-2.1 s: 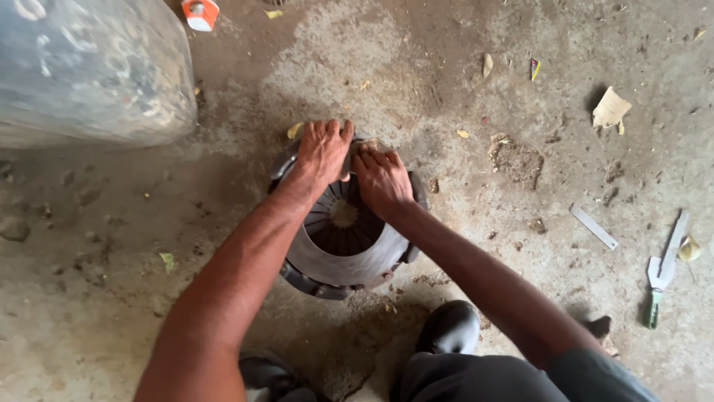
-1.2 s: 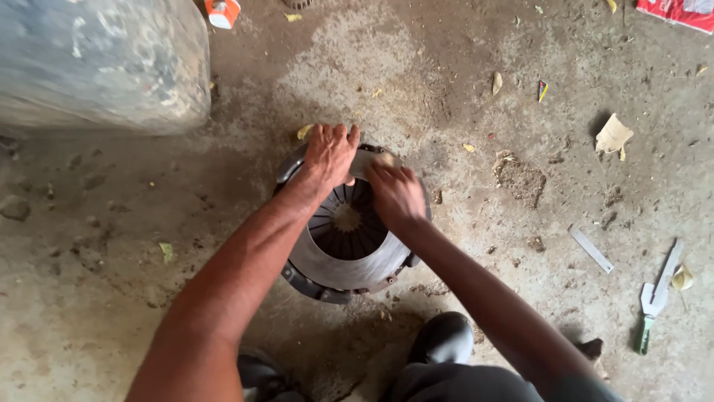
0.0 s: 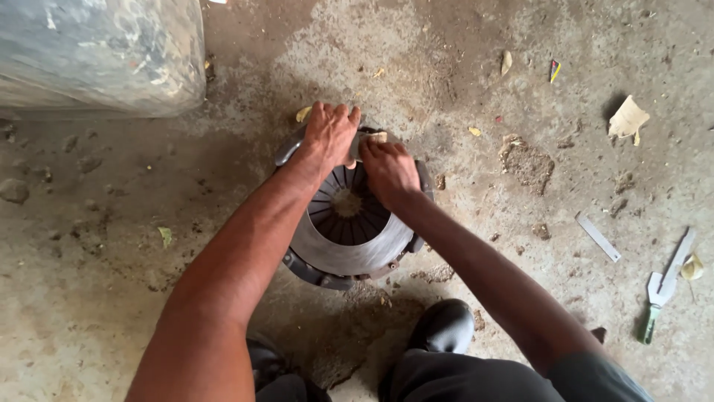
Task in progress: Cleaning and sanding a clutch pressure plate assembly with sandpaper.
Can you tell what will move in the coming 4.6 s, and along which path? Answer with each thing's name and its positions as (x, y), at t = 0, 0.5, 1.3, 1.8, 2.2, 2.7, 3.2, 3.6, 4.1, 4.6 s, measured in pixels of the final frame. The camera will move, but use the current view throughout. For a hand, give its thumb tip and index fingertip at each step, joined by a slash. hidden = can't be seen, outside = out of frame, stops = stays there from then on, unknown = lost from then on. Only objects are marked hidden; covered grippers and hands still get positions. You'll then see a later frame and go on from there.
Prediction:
small folded piece of sandpaper: (378, 138) (389, 143) (393, 159) (369, 143) (389, 156) (409, 178) (408, 179) (403, 163) (405, 148) (406, 147)
left hand: (349, 169)/(354, 106) (347, 168)/(353, 107) (351, 170)/(351, 105) (342, 167)/(340, 110) stops
right hand: (377, 166)/(364, 142) (380, 174)/(378, 149) (393, 185)/(378, 161) (375, 179)/(357, 153) (395, 182)/(374, 161) (416, 192)/(392, 180) (412, 192)/(394, 174) (406, 180)/(389, 160) (410, 170)/(392, 149) (407, 167)/(391, 149)

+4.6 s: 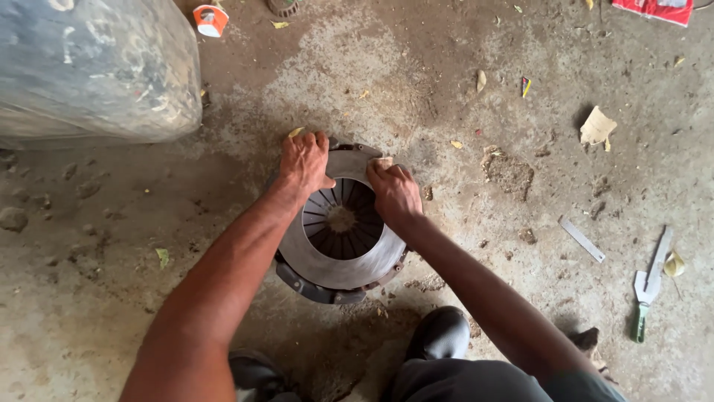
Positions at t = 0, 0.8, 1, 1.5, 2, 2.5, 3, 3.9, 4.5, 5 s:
small folded piece of sandpaper: (384, 163) (394, 207) (387, 188) (397, 210) (393, 201) (391, 186) (371, 153) (393, 195) (393, 186) (366, 163)
right hand: (386, 182)/(369, 166) (400, 219)/(379, 209) (392, 204)/(370, 191) (403, 222)/(380, 213) (397, 212)/(376, 205) (381, 222)/(377, 194) (379, 188)/(361, 165) (405, 235)/(383, 204) (421, 224)/(383, 196) (386, 203)/(357, 177)

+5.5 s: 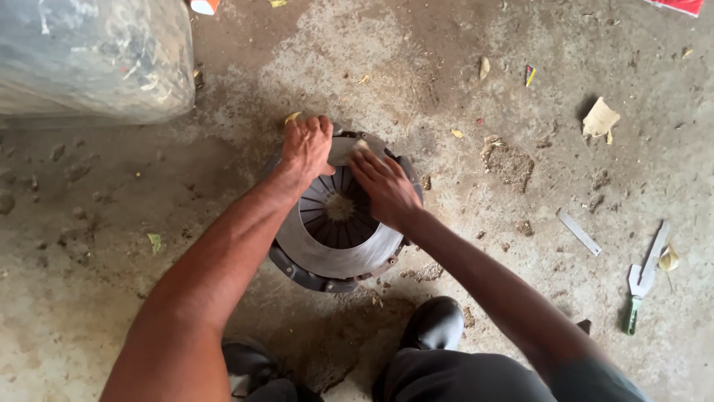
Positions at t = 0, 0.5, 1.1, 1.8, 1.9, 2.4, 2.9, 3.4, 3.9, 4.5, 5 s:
round metal clutch pressure plate: (341, 211) (344, 210) (340, 212) (349, 206) (344, 206) (358, 207) (369, 215) (365, 213) (361, 212) (350, 186) (354, 191)
small folded piece of sandpaper: (361, 146) (400, 181) (397, 193) (400, 158) (378, 143) (362, 132) (420, 167) (413, 157) (384, 136) (404, 189) (426, 211)
left hand: (331, 176)/(319, 116) (340, 178)/(327, 114) (348, 176)/(353, 121) (333, 183)/(311, 123) (322, 179)/(298, 135) (313, 131)/(303, 123) (365, 147)/(358, 130) (361, 178)/(363, 117) (353, 172)/(363, 119) (354, 152)/(360, 97) (357, 151)/(356, 91)
right hand: (380, 195)/(352, 158) (413, 223)/(390, 189) (407, 234)/(387, 198) (392, 203)/(386, 161) (372, 193)/(366, 148) (358, 188)/(347, 144) (401, 218)/(407, 174) (382, 207)/(401, 163) (350, 188)/(375, 146) (371, 244)/(396, 198) (380, 251)/(409, 211)

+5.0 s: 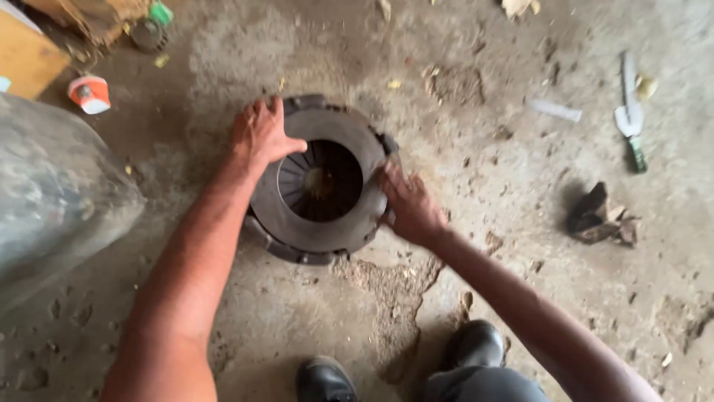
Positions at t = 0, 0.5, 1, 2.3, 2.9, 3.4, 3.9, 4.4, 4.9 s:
round metal clutch pressure plate: (319, 180) (324, 164) (305, 155) (312, 156) (315, 151) (313, 151) (312, 148) (317, 150) (311, 145)
small folded piece of sandpaper: (389, 165) (355, 204) (355, 122) (362, 136) (363, 130) (363, 147) (358, 118) (360, 114) (364, 122)
left hand: (302, 142)/(272, 88) (309, 161)/(301, 153) (315, 191)/(315, 190) (355, 174)/(349, 164) (355, 175)/(353, 164) (356, 177)/(354, 163) (352, 179)/(352, 164) (352, 181)/(354, 165) (350, 174)/(353, 155)
right hand: (367, 221)/(375, 173) (391, 212)/(373, 200) (350, 175)/(350, 135) (381, 174)/(355, 144) (382, 168)/(356, 136) (392, 171)/(358, 150) (385, 155)/(351, 133) (387, 148)/(355, 124) (388, 163)/(361, 137)

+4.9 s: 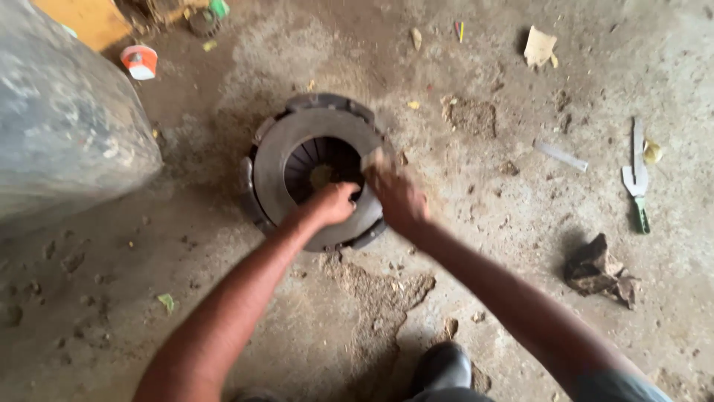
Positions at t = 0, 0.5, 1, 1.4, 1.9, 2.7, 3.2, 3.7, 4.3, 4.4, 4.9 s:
round metal clutch pressure plate: (321, 173) (321, 172) (331, 168) (319, 181) (322, 170) (322, 177) (337, 184) (332, 175) (322, 181) stops
small folded piece of sandpaper: (374, 159) (381, 189) (385, 184) (374, 189) (375, 185) (385, 161) (413, 169) (400, 166) (389, 172) (389, 170) (381, 175)
left hand: (353, 205)/(359, 189) (359, 207)/(360, 193) (358, 208)/(360, 193) (357, 209)/(360, 195) (352, 201)/(357, 195) (352, 208)/(354, 206) (373, 217)/(371, 207) (367, 206)/(367, 195) (356, 212)/(358, 200) (351, 213)/(357, 200) (344, 212)/(357, 201)
right hand: (391, 201)/(369, 172) (382, 224)/(375, 196) (376, 227)/(377, 191) (379, 237)/(369, 201) (384, 220)/(371, 183) (393, 188)/(381, 157) (396, 193)/(404, 171) (396, 180)/(392, 174) (388, 183)/(384, 175) stops

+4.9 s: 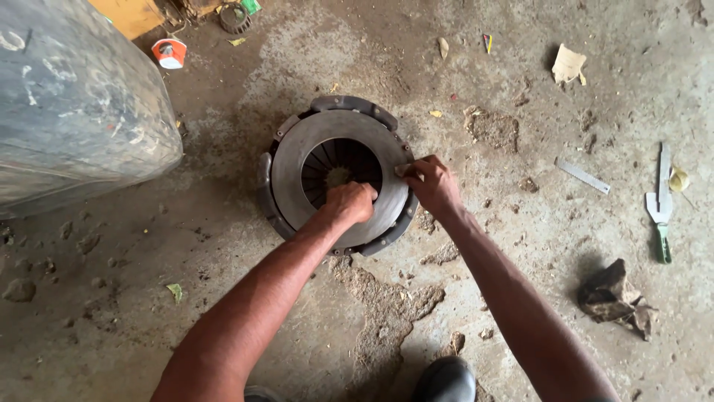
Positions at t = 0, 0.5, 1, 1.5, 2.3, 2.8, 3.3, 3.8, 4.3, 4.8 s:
small folded piece of sandpaper: (403, 170) (399, 176) (398, 161) (409, 187) (403, 189) (402, 196) (396, 179) (389, 159) (387, 161) (388, 186)
left hand: (363, 204)/(376, 195) (377, 206)/(373, 200) (385, 203)/(376, 194) (385, 200)/(379, 192) (384, 199)/(380, 189) (381, 202)/(377, 194) (372, 208)/(377, 201) (381, 204)/(373, 199) (379, 197)/(374, 194) (375, 206)/(369, 201)
right hand: (407, 177)/(408, 173) (398, 171)/(399, 173) (400, 165)/(400, 167) (403, 185)/(405, 185) (402, 185)/(403, 183) (401, 193)/(400, 190) (397, 184)/(391, 181) (387, 168)/(385, 163) (389, 168)/(387, 167) (385, 190)/(381, 187)

